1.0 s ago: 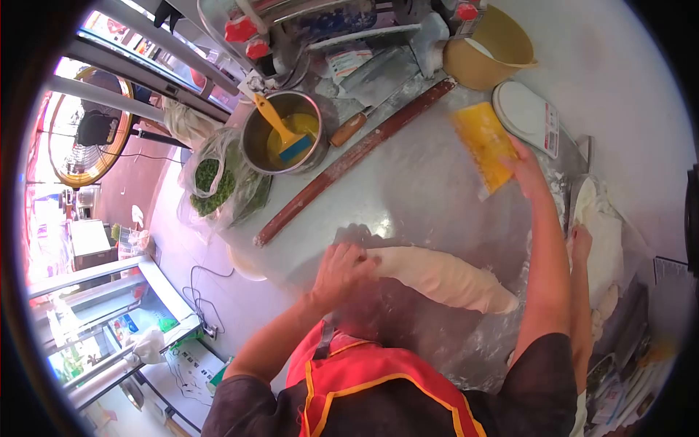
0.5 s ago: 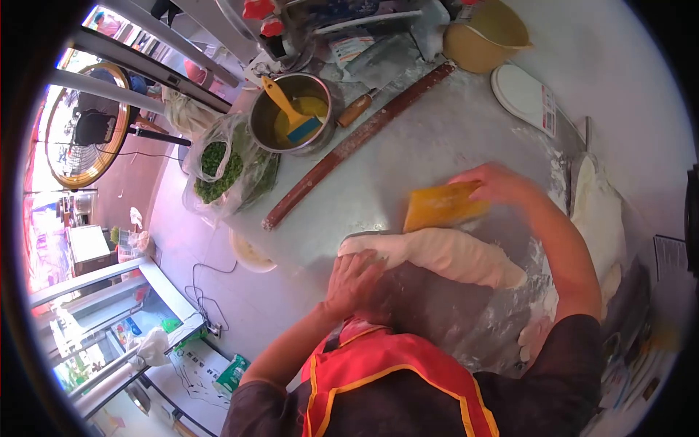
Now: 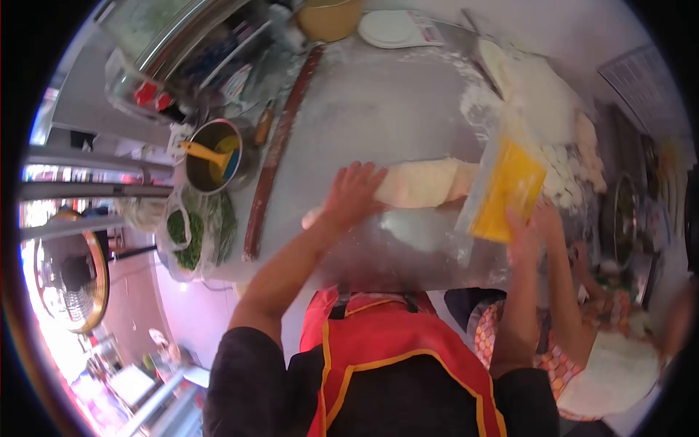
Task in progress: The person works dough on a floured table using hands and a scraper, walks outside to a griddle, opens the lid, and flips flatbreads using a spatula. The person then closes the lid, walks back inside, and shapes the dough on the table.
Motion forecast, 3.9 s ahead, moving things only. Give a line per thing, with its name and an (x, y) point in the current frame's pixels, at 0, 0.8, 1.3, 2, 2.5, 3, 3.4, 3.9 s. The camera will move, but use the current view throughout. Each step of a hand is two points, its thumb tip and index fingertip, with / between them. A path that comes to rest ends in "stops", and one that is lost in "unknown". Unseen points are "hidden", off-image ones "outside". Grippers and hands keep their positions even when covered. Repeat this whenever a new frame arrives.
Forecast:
long log of dough: (399, 186) (406, 172) (395, 132) (377, 131) (364, 138) (363, 136) (362, 137) (372, 100)
yellow dough scraper: (505, 188) (462, 190) (507, 239) (483, 263) (408, 189) (343, 253) (420, 220) (405, 115)
left hand: (385, 207)/(385, 168) (427, 184)/(426, 145) (398, 141)/(386, 111) (345, 186)/(333, 145) (317, 188)/(313, 160) (306, 166)/(309, 153) (336, 170)/(329, 140) (387, 100)/(373, 75)
right hand: (509, 210)/(515, 197) (456, 196)/(463, 193) (506, 256)/(515, 245) (484, 278)/(492, 267) (407, 203)/(415, 194) (358, 270)/(350, 253) (438, 232)/(428, 212) (413, 113)/(404, 103)

